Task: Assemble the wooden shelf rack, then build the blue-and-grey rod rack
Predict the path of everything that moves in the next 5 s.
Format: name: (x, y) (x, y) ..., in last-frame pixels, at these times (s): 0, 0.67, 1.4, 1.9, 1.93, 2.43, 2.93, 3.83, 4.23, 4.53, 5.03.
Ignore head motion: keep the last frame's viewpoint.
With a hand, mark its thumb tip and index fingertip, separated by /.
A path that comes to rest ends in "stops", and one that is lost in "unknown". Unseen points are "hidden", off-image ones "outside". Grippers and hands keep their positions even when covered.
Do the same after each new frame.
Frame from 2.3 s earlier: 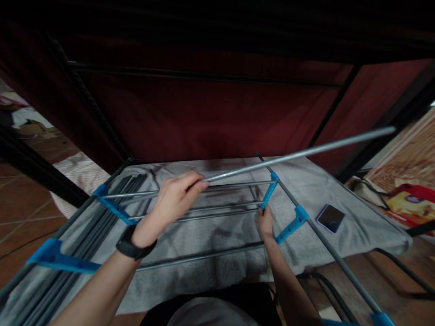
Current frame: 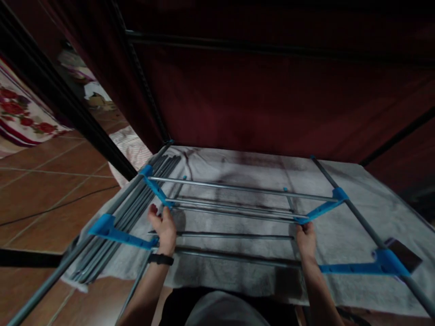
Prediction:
grey metal rod: (224, 235) (224, 235) (224, 235) (224, 235) (224, 235) (223, 234) (224, 228) (236, 218) stops
left hand: (166, 208)/(157, 201) (167, 199)/(167, 198) (168, 201)/(170, 210) (177, 210)/(172, 207) (182, 212)/(177, 209) (217, 235)/(220, 233) (215, 232)/(215, 226) (229, 220)/(228, 214) stops

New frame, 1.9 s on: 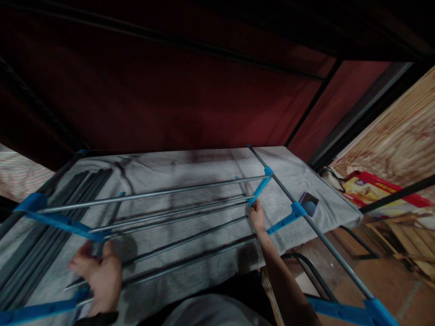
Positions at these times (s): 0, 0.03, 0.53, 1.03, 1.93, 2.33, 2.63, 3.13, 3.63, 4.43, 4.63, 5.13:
grey metal rod: (178, 243) (178, 243) (180, 243) (176, 237) (185, 221) (185, 219) (185, 219) (185, 219) (181, 215) (168, 210) (169, 209) (173, 208)
blue-and-grey rod rack frame: (190, 225) (191, 226) (193, 224) (193, 224) (192, 224) (192, 224) (193, 223) (193, 224) (191, 224) (187, 228) (187, 229) (182, 232)
left hand: (110, 240)/(103, 239) (119, 240)/(113, 238) (176, 246)/(180, 242) (169, 245)/(170, 238) (182, 226)/(181, 220) (182, 224)/(182, 219) (182, 222)/(183, 217) (183, 222)/(183, 217) (182, 220)/(185, 216) (180, 211)/(182, 209) stops

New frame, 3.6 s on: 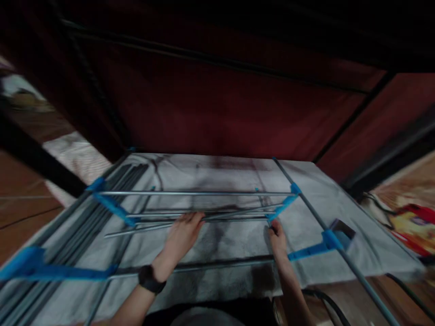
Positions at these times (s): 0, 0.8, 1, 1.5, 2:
grey metal rod: (202, 217) (195, 208) (196, 208) (200, 208) (201, 210)
blue-and-grey rod rack frame: (207, 228) (203, 231) (203, 232) (199, 234) (199, 234)
left hand: (201, 222)/(203, 219) (200, 213)/(202, 211) (200, 213)/(203, 211) (201, 213)/(204, 210) (196, 215)/(203, 214)
right hand: (269, 229)/(270, 222) (269, 231)/(271, 224) (269, 231)/(272, 224) (271, 232)/(272, 222) (246, 217)/(243, 205)

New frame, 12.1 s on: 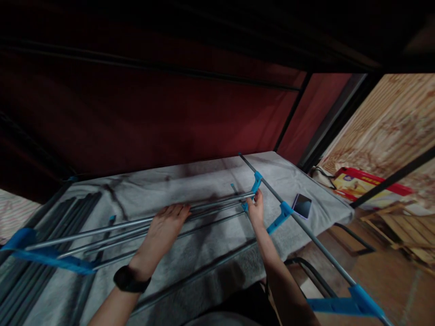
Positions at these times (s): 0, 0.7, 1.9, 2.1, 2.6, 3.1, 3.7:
left hand: (186, 215)/(190, 209) (181, 207)/(183, 198) stops
right hand: (248, 197)/(255, 188) (251, 184)/(250, 178) (250, 184)/(249, 180) (250, 184)/(249, 180) (250, 185)/(249, 180) (250, 185)/(249, 181) (249, 187)/(247, 184)

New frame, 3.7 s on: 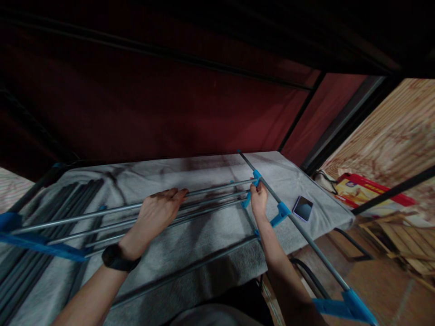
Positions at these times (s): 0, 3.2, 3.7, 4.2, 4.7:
blue-and-grey rod rack frame: (186, 226) (185, 231) (187, 231) (182, 236) (182, 236)
right hand: (252, 185)/(250, 182) (193, 201)/(200, 199) (192, 200)/(196, 198) (232, 223)/(223, 216) (242, 227)/(240, 219)

